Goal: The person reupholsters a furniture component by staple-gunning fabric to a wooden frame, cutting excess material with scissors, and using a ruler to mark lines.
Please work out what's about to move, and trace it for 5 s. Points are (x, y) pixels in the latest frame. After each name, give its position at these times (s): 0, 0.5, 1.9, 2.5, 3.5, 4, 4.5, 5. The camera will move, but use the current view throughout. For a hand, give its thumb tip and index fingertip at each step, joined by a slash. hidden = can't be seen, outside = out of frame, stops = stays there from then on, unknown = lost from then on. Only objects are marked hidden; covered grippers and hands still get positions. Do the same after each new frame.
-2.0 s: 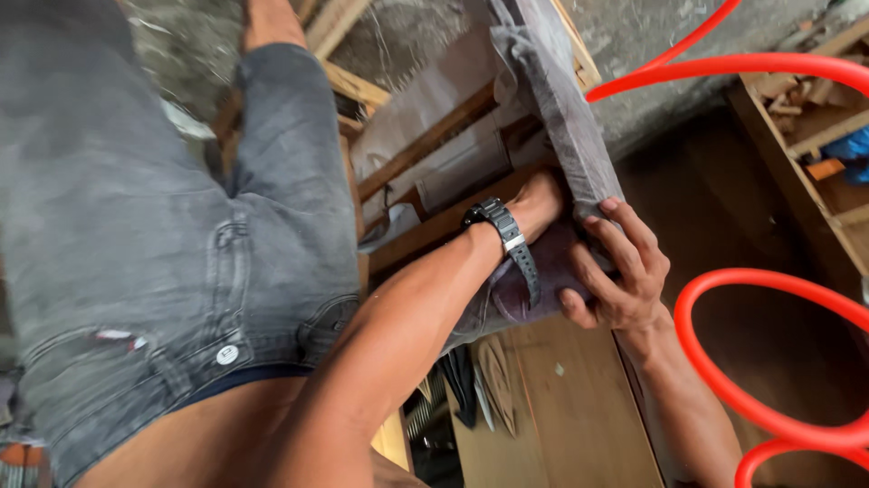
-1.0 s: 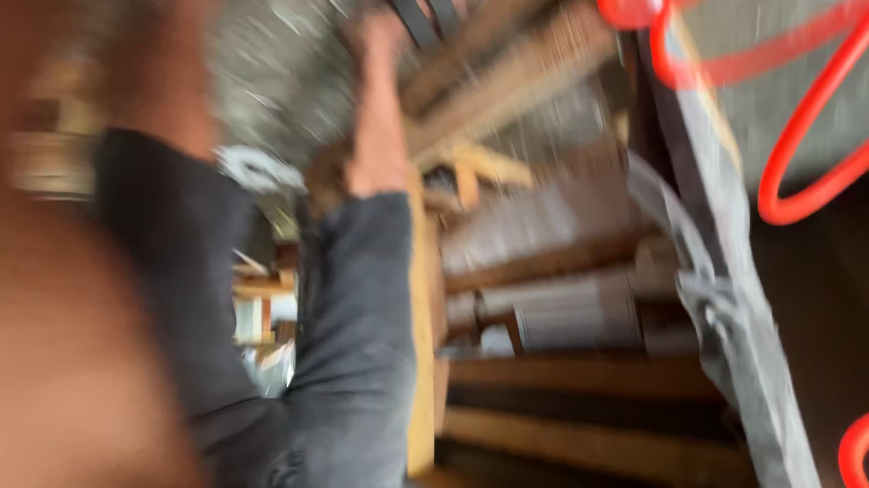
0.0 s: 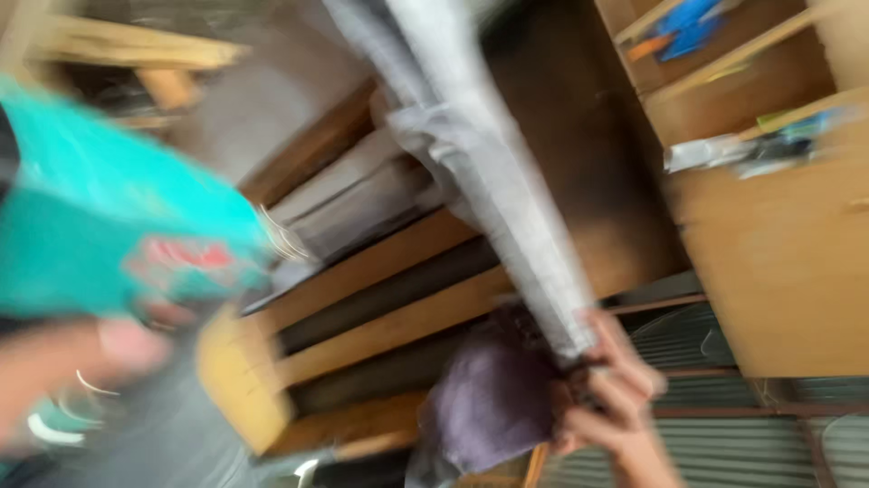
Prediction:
teal pneumatic staple gun: (129, 237) (476, 363) (440, 315) hidden hidden hidden hidden hidden
orange coiled air hose: (298, 99) (245, 204) (177, 123) hidden outside stops
wooden sofa frame with gray padding: (380, 217) (380, 217) (380, 217) (369, 275) (379, 281) (255, 350) stops
purple and gray fabric cover: (489, 393) (542, 431) (510, 415) (514, 403) (425, 411) (417, 402) (399, 345) (418, 374)
left hand: (273, 321)/(247, 333) (504, 374)/(459, 399) (469, 327)/(440, 335) (239, 184)/(128, 24) (484, 470)/(528, 449) (356, 433)/(367, 416) (337, 353)/(338, 344) (342, 455)/(369, 420)
right hand: (568, 418)/(569, 397) (584, 407)/(581, 398) (587, 421)/(587, 383) (606, 394)/(615, 340) (415, 358)/(425, 328) (300, 407)/(295, 390) (296, 310)/(272, 299) (302, 423)/(277, 389)

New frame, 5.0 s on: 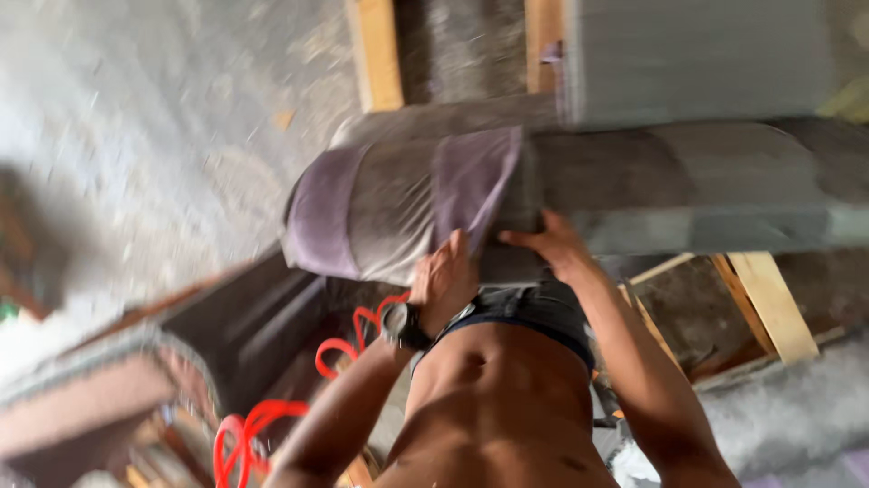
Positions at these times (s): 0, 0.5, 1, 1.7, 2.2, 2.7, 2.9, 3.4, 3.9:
purple and gray fabric cover: (401, 206) (393, 205) (385, 204) (377, 204) (378, 203) (387, 205) (396, 208) (399, 209) (436, 226)
left hand: (474, 254)/(458, 224) (435, 265)/(431, 248) (398, 267)/(387, 258) (424, 250)/(415, 270) (430, 262)/(426, 270) (429, 265)/(418, 256) (443, 247)/(431, 237) (467, 282)/(455, 275) (516, 273)/(512, 227)
right hand: (506, 235)/(520, 217) (506, 247)/(518, 217) (431, 273)/(404, 250) (422, 256)/(402, 244) (424, 252)/(408, 245) (437, 246)/(426, 237) (445, 246)/(436, 238) (444, 255)/(439, 249) (531, 227)/(523, 182)

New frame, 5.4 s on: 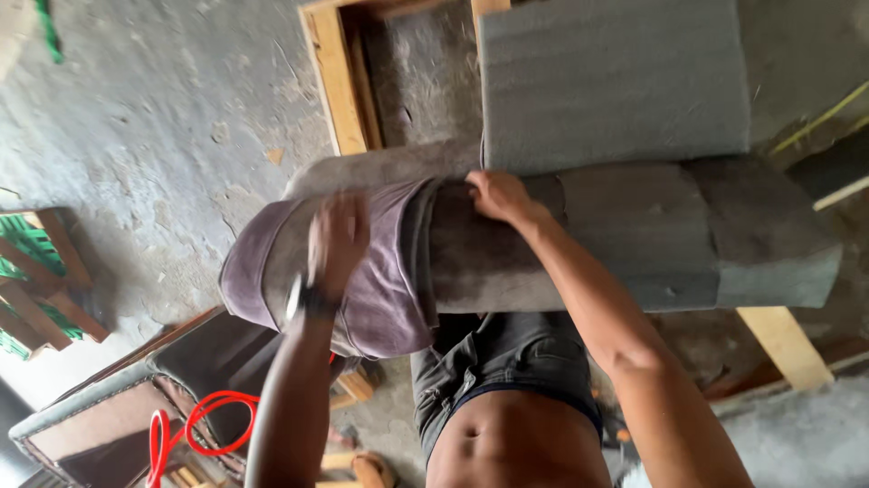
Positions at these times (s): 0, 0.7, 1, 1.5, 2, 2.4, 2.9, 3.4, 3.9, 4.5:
purple and gray fabric cover: (326, 264) (322, 285) (326, 282) (326, 267) (318, 266) (324, 248) (332, 238) (329, 241) (329, 257) (327, 262)
left hand: (369, 226)/(364, 212) (436, 195)/(418, 197) (427, 195)/(413, 195) (433, 186)/(431, 186) (435, 185)/(432, 184) (437, 182)/(439, 179) (438, 191)/(437, 174) (435, 207)/(414, 194) (435, 220)/(407, 194) (425, 225)/(410, 202)
right hand: (468, 204)/(456, 194) (449, 208)/(437, 194) (455, 206)/(444, 191) (447, 211)/(435, 208) (453, 222)/(451, 220) (456, 197)/(458, 196) (449, 192)/(426, 174) (438, 201)/(420, 193) (430, 200)/(409, 198) (433, 205)/(419, 196)

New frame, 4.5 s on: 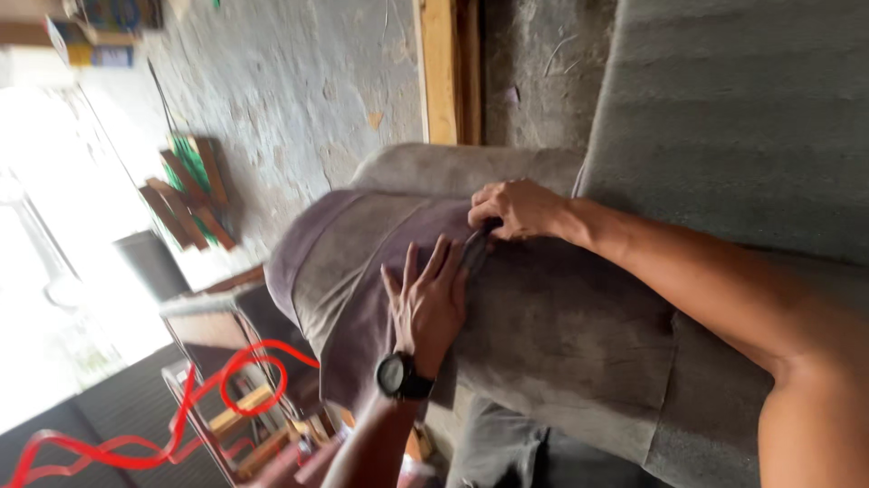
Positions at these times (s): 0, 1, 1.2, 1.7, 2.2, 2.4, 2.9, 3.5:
purple and gray fabric cover: (360, 278) (357, 277) (334, 288) (345, 291) stops
left hand: (466, 274)/(455, 240) (390, 304)/(393, 287) (365, 316)/(373, 293) (298, 387)/(307, 377) outside outside (402, 393)/(405, 382) (468, 391)/(427, 348)
right hand: (492, 240)/(478, 226) (519, 276)/(504, 244) (475, 345)/(473, 306) (405, 414)/(421, 379) (386, 360)/(379, 322) (393, 381)/(386, 342) (602, 470)/(612, 452) outside

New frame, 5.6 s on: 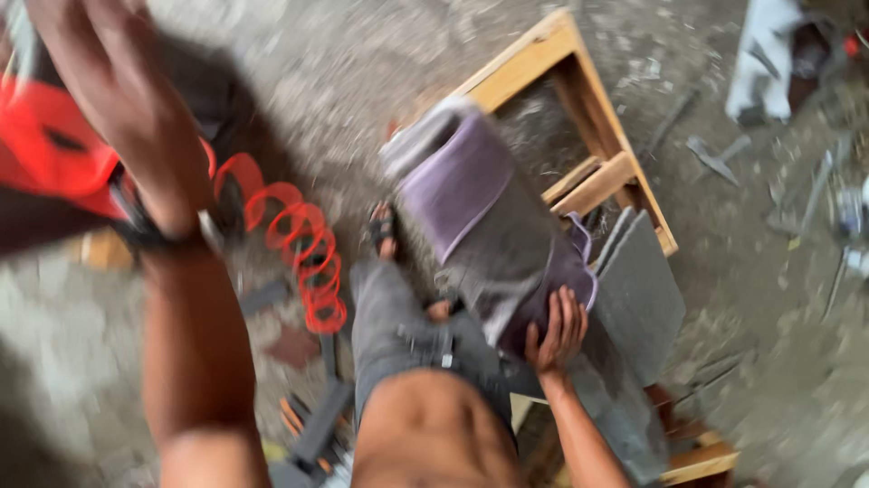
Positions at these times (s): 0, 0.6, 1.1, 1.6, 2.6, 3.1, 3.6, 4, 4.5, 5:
purple and gray fabric cover: (496, 237) (496, 237) (496, 237) (496, 237) (496, 237) (424, 206) (408, 211) (409, 202) (403, 194) (433, 208)
large scissors with orange-wrapped handle: (415, 374) (415, 374) (415, 374) (415, 374) (401, 334) (393, 246) (392, 234) (388, 222) (396, 211) (404, 217)
left hand: (326, 81)/(313, 32) (493, 184)/(504, 172) (469, 326)/(482, 308) (486, 336)/(517, 327) (512, 442)/(517, 431) (564, 340)/(553, 336) (564, 303)/(549, 310) (560, 288)/(546, 293) (554, 277)/(541, 282) (577, 282)/(563, 288)
right hand: (536, 319)/(561, 293) (533, 327)/(552, 299) (482, 293)/(500, 272) (428, 404)/(435, 405) (573, 440)/(569, 439) (536, 264)/(531, 270) (527, 259)/(518, 263) (527, 258)/(517, 260) (516, 255)/(510, 252) (550, 254)/(546, 247)

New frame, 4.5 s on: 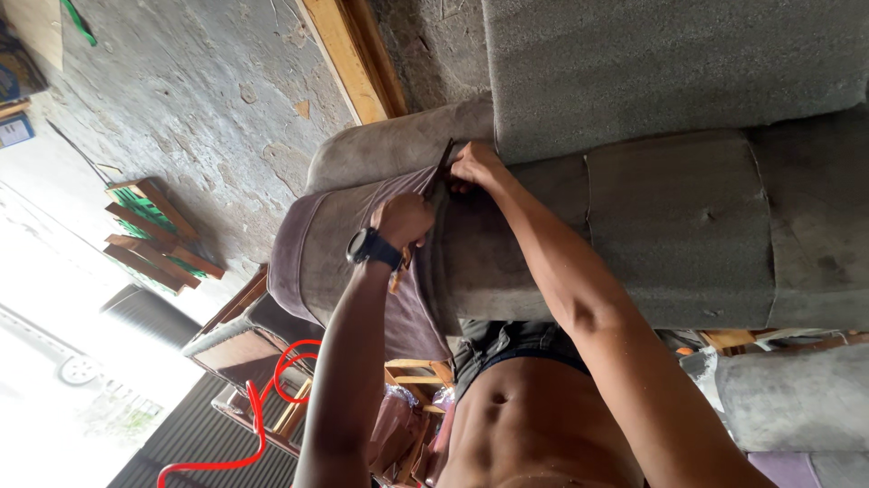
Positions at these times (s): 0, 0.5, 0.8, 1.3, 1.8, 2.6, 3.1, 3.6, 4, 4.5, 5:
large scissors with orange-wrapped handle: (430, 197) (430, 194) (437, 214) (436, 226) (447, 233) (451, 254) (450, 259) (448, 253) (450, 240) (435, 233) (462, 237)
left hand: (428, 204)/(424, 223) (424, 202)/(424, 220) (424, 211)/(421, 228) (422, 218)/(412, 234) (434, 213)/(427, 226) (436, 240)/(428, 251) (435, 250)/(429, 262) (433, 244)/(427, 257) (437, 230)/(432, 244) (418, 221)/(414, 234) (441, 231)/(435, 244)
right hand: (451, 174)/(447, 176) (453, 148)/(445, 145) (461, 166)/(459, 166) (455, 182)/(458, 189) (453, 175)/(459, 179) (457, 171)/(462, 175) (458, 179)/(460, 176) (453, 190)/(460, 199) (449, 192)/(460, 200) (450, 197)/(462, 203) (452, 190)/(458, 197)

